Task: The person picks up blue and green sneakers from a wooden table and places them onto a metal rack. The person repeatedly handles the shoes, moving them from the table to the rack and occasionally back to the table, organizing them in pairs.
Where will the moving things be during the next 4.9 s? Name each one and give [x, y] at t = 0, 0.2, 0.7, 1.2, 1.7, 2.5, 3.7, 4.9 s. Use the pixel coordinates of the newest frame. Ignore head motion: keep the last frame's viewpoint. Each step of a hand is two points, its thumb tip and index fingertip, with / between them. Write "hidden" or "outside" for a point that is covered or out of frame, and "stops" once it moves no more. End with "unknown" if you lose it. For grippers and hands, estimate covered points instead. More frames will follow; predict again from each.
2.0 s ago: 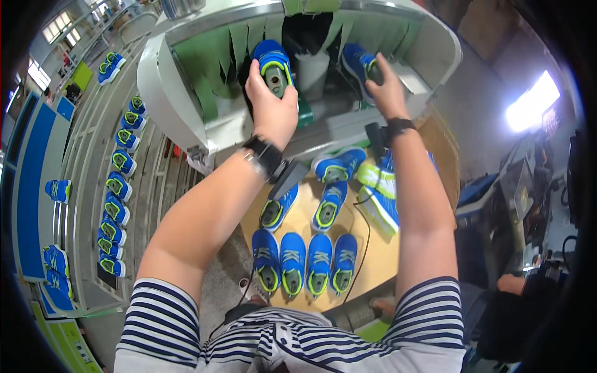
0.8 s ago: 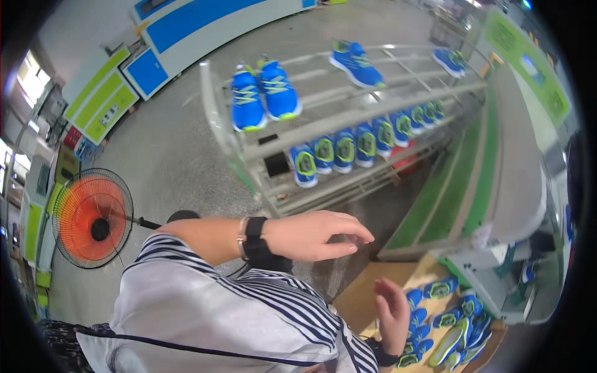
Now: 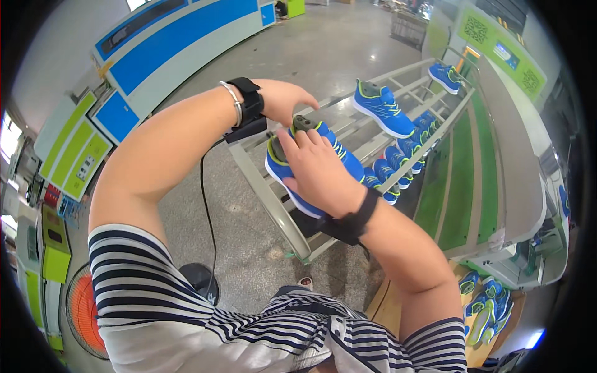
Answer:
blue and green sneaker: [336, 151] [337, 145] [466, 179] [476, 325] [458, 325] [531, 231] hidden hidden
blue and green sneaker: [291, 182] [306, 184] [478, 264] [465, 350] [472, 341] [545, 253] hidden hidden
blue and green sneaker: [382, 109] [382, 109] [382, 109] [382, 109] [382, 109] [382, 109] [460, 91] [523, 276]
blue and green sneaker: [457, 342] [457, 342] [457, 342] [457, 342] [457, 342] [457, 342] [457, 342] [524, 312]
left hand: [288, 126]/[315, 107] [305, 151]/[324, 129] [445, 175]/[440, 154] [467, 329]/[468, 315] [454, 325]/[453, 309] [529, 264]/[531, 251] [439, 88]/[450, 76] [519, 286]/[529, 256]
right hand: [288, 179]/[283, 133] [322, 196]/[304, 154] [465, 279]/[486, 264] [451, 361]/[457, 354] [451, 348]/[457, 349] [530, 274]/[535, 262] [441, 365]/[446, 360] [518, 318]/[528, 315]

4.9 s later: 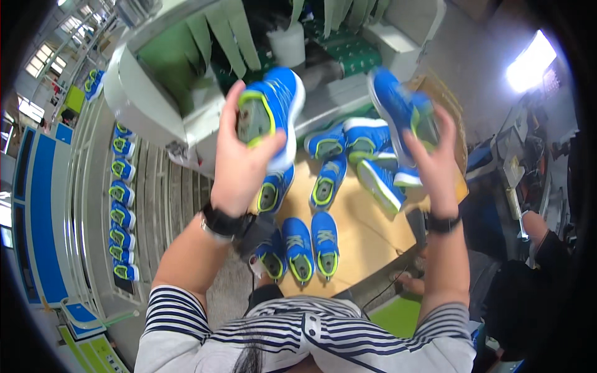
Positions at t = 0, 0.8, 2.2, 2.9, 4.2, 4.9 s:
blue and green sneaker: [271, 117] [258, 48] [258, 48] hidden hidden hidden
blue and green sneaker: [403, 121] [342, 31] hidden hidden hidden hidden
blue and green sneaker: hidden [423, 144] [388, 241] [407, 54] hidden hidden
blue and green sneaker: hidden hidden [366, 173] [257, 66] [246, 57] [246, 57]
blue and green sneaker: hidden hidden hidden [409, 198] [373, 246] [395, 238]
blue and green sneaker: [381, 186] [381, 186] [381, 186] [381, 186] [377, 188] [369, 206]
left hand: [283, 136]/[244, 85] [306, 221]/[310, 208] [355, 205]/[351, 152] [272, 76]/[231, 61] [365, 184]/[368, 164] [359, 211]/[376, 192]
right hand: [408, 137]/[433, 108] [422, 160]/[435, 147] [376, 259]/[401, 245] [415, 73]/[432, 53] [379, 254]/[392, 238] [410, 227]/[408, 223]

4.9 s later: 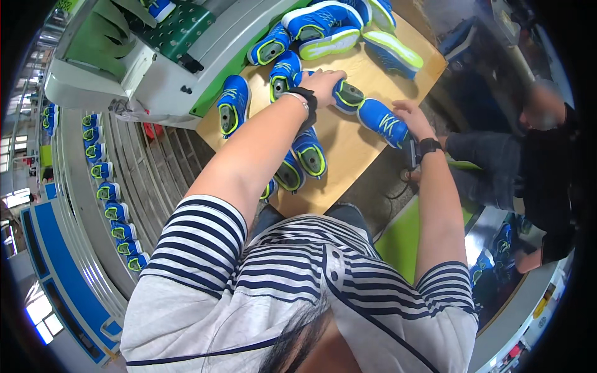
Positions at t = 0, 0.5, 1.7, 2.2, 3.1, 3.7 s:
blue and green sneaker: [382, 122] [370, 125] [350, 104] [350, 104] [321, 61] hidden
blue and green sneaker: [340, 93] [335, 91] [322, 125] [322, 125] [213, 95] [170, 29]
blue and green sneaker: hidden hidden [408, 75] [391, 94] [347, 108] [347, 108]
left hand: [331, 103]/[342, 78] [328, 101]/[338, 77] [220, 161]/[218, 152] [266, 123]/[260, 107] [231, 118]/[192, 93] [192, 24]/[171, 22]
right hand: [395, 108]/[392, 105] [380, 145]/[385, 114] [404, 88]/[408, 78] [397, 103]/[401, 96] [332, 68]/[339, 40] [290, 3]/outside

